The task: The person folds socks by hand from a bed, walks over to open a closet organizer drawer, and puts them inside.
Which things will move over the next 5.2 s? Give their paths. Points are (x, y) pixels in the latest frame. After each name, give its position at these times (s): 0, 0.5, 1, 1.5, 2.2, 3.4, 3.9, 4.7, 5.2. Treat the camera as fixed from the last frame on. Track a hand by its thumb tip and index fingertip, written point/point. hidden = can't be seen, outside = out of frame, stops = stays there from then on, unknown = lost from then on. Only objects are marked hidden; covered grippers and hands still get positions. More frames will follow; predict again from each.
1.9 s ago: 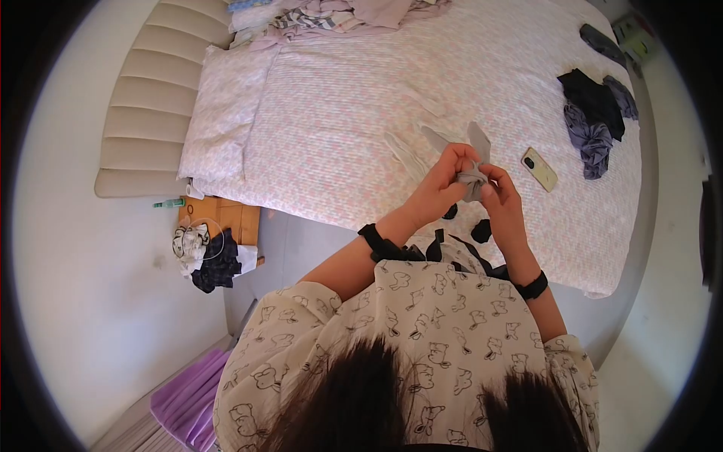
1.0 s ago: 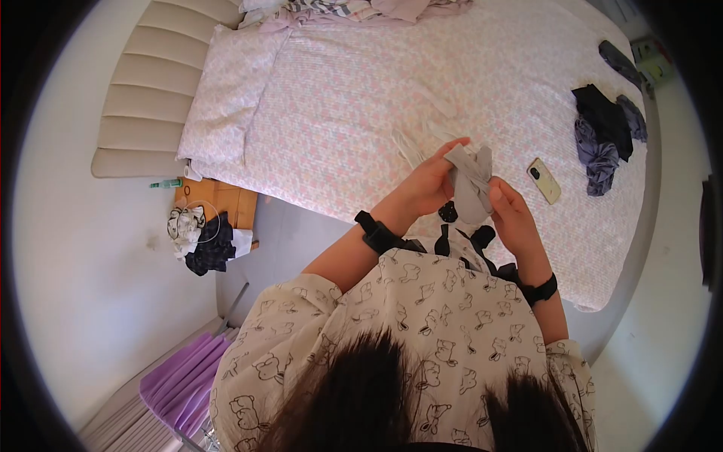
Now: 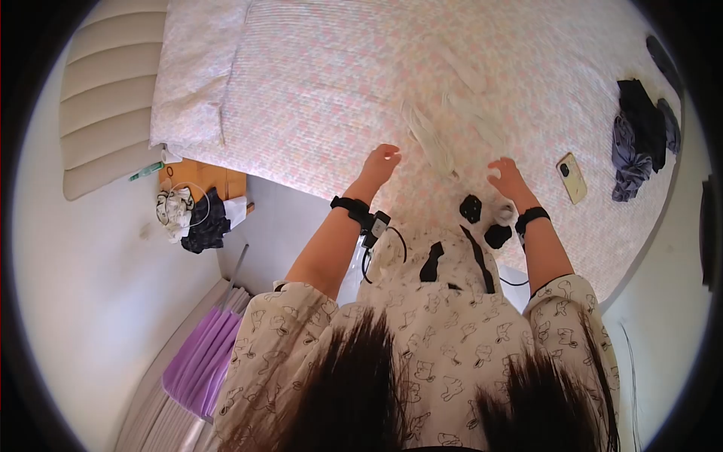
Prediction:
white pair of socks: (432, 141) (427, 130) (434, 132) (488, 217) (516, 330) (541, 296) (537, 289) (527, 242) (501, 253)
left hand: (402, 158)/(398, 153) (407, 114)/(400, 107) (406, 106)/(420, 112) (445, 180)/(453, 182) (520, 259)/(530, 261) (532, 251)/(529, 231) (515, 223)/(504, 212) (509, 206)/(504, 200) (484, 201)/(484, 193)
right hand: (488, 180)/(489, 166) (484, 138)/(480, 130) (475, 142)/(469, 133) (531, 198)/(526, 188) (565, 262)/(565, 265) (542, 261)/(535, 256) (552, 273)/(539, 265) (523, 237)/(532, 223) (506, 246)/(502, 236)

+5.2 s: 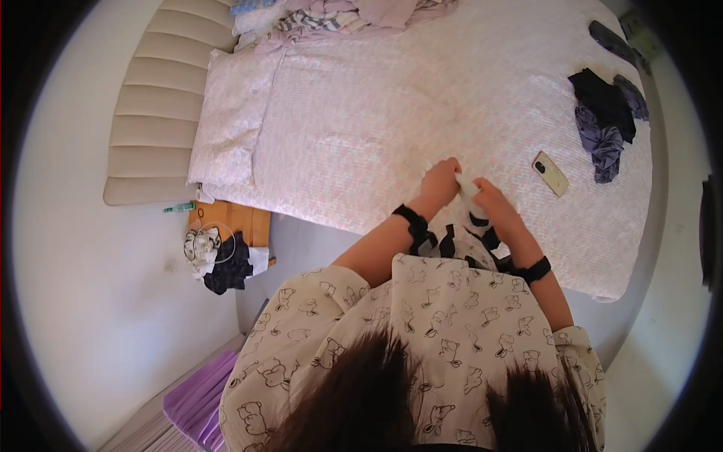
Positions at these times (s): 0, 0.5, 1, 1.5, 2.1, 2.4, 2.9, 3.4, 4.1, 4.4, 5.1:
white pair of socks: (468, 192) (491, 198) (494, 186) (484, 182) (492, 189) (504, 166) (489, 187) (472, 187) (478, 181) (486, 179) (487, 177)
left hand: (457, 179)/(456, 173) (490, 196)/(482, 190) (485, 185)/(485, 181) (471, 175)/(465, 166) (479, 157)/(500, 170) (459, 155)/(462, 154) (483, 166)/(481, 175) (467, 148)/(480, 149) (451, 148)/(458, 147) (474, 186)/(467, 180) (483, 178)/(479, 162)
right hand: (476, 196)/(473, 193) (503, 190)/(502, 185) (494, 191)/(498, 191) (491, 193)/(485, 184) (521, 170)/(509, 168) (572, 169)/(561, 163) (522, 170)/(523, 155) (482, 185)/(481, 190) (502, 183)/(500, 177) (504, 180)/(508, 169) (481, 183)/(490, 176)

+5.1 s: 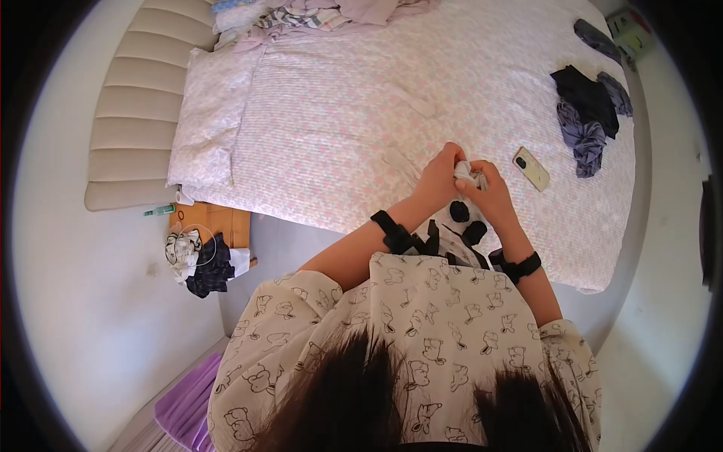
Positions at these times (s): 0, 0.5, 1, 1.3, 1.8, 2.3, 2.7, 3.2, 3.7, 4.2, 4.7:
white pair of socks: (468, 174) (468, 169) (459, 189) (468, 188) (478, 164) (471, 159) (466, 172) (471, 184) (475, 179) (474, 180) (466, 176)
left hand: (464, 175)/(460, 159) (460, 176)/(457, 163) (448, 164)/(443, 160) (456, 174)/(470, 171) (437, 153)/(444, 154) (420, 131)/(439, 128) (435, 137)/(469, 141) (468, 195)/(481, 165) (474, 212)/(492, 194) (459, 196)/(468, 157) (467, 195)/(467, 162)
right hand: (461, 180)/(471, 173) (472, 184)/(476, 181) (467, 190)/(457, 179) (482, 168)/(471, 168) (531, 160)/(516, 164) (535, 166)/(529, 163) (485, 169)/(484, 164) (475, 169)/(465, 165) (493, 160)/(468, 159) (487, 171)/(484, 172) (469, 184)/(463, 169)

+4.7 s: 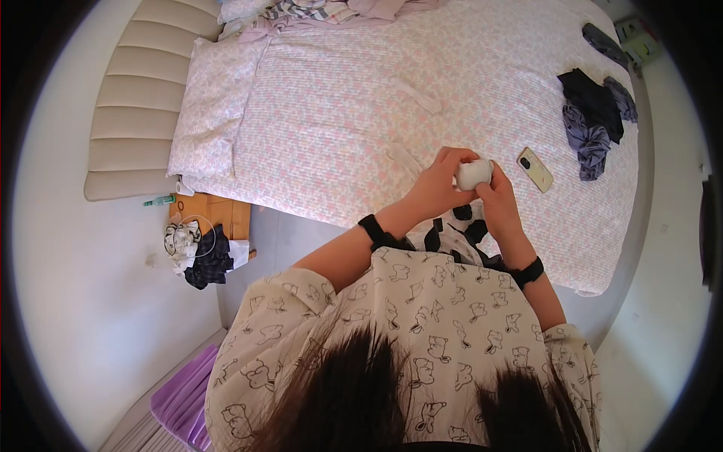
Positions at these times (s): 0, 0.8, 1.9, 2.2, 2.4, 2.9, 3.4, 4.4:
white pair of socks: (473, 174) (441, 200) (367, 164) stops
pale pink pair of socks: (418, 96) (418, 96) (402, 126) (384, 163) (410, 166) (491, 223) (460, 210) (470, 174)
left hand: (474, 193)/(474, 160) (438, 188)/(443, 187) (363, 182)/(359, 178) (364, 145)/(383, 152) (379, 133)/(402, 138) (475, 209)/(479, 196) (456, 212)/(458, 202) (471, 166)/(466, 157)
right hand: (476, 182)/(470, 168) (459, 187)/(451, 172) (423, 132)/(421, 120) (417, 171)/(406, 159) (454, 194)/(440, 182) (504, 215)/(499, 216) (466, 219)/(467, 214) (485, 179)/(480, 178)

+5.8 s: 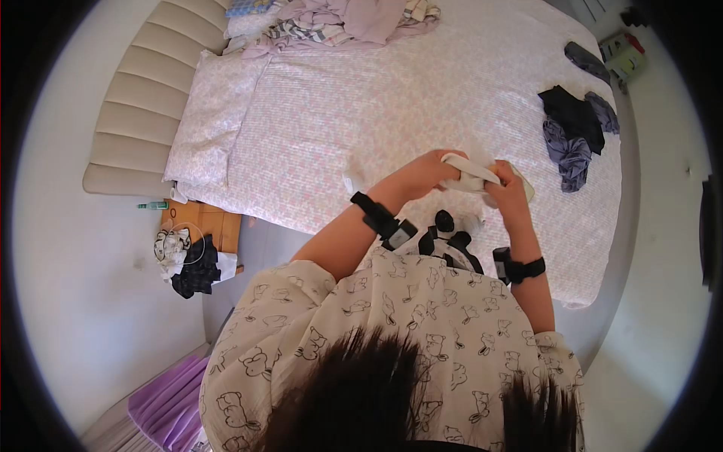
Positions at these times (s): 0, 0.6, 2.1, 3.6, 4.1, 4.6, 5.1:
pale pink pair of socks: (470, 174) (479, 170) (468, 209) (470, 202) (476, 200) (463, 195) (444, 204)
left hand: (462, 176)/(468, 168) (430, 143)/(445, 157) (458, 217)/(449, 214) (453, 191)/(459, 183) (461, 185)/(467, 195) (409, 166)/(419, 167) (444, 206)/(443, 180)
right hand: (482, 184)/(479, 174) (543, 184)/(530, 176) (482, 204)/(482, 191) (485, 208)/(474, 198) (504, 190)/(489, 186) (536, 196)/(530, 182) (451, 203)/(451, 208)

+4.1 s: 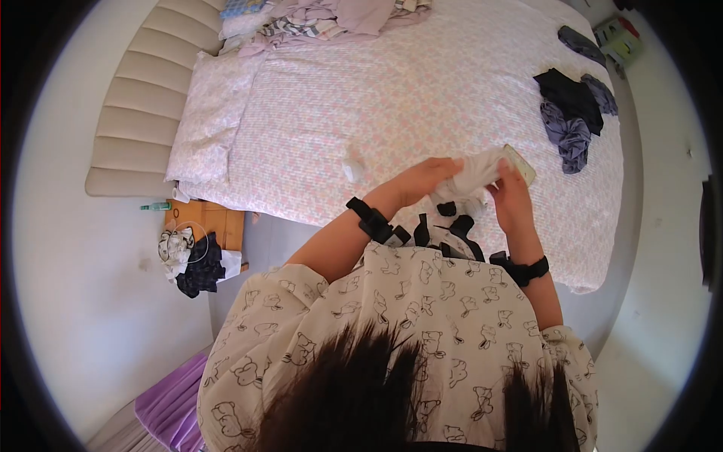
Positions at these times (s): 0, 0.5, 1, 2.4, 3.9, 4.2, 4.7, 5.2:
gray pair of socks: (472, 205) (472, 205) (472, 205) (472, 205) (552, 233) (588, 286) (612, 376) (646, 355)
white pair of socks: (354, 165) (354, 165) (354, 165) (354, 165) (539, 255) (570, 303) (638, 366) (671, 333)
pale pink pair of socks: (474, 175) (462, 172) (443, 181) (353, 165) (479, 259) (513, 290) (605, 352) (649, 326)
black dotted sock ball: (446, 207) (446, 207) (446, 207) (446, 207) (522, 238) (556, 274) (628, 337) (662, 317)
plain black sock ball: (462, 225) (462, 225) (462, 225) (462, 225) (540, 267) (566, 311) (592, 388) (633, 363)
left hand: (457, 160)/(466, 171) (405, 145)/(415, 146) (441, 180)/(440, 157) (348, 165)/(348, 167) (515, 242)/(522, 226) (545, 274)/(556, 258) (623, 347)/(627, 341) (665, 310)/(662, 320)
right hand: (502, 163)/(486, 161) (535, 170)/(529, 157) (450, 181)/(451, 186) (427, 221)/(442, 207) (563, 267)/(547, 240) (587, 314)/(588, 286) (596, 401)/(615, 386) (641, 368)/(650, 358)

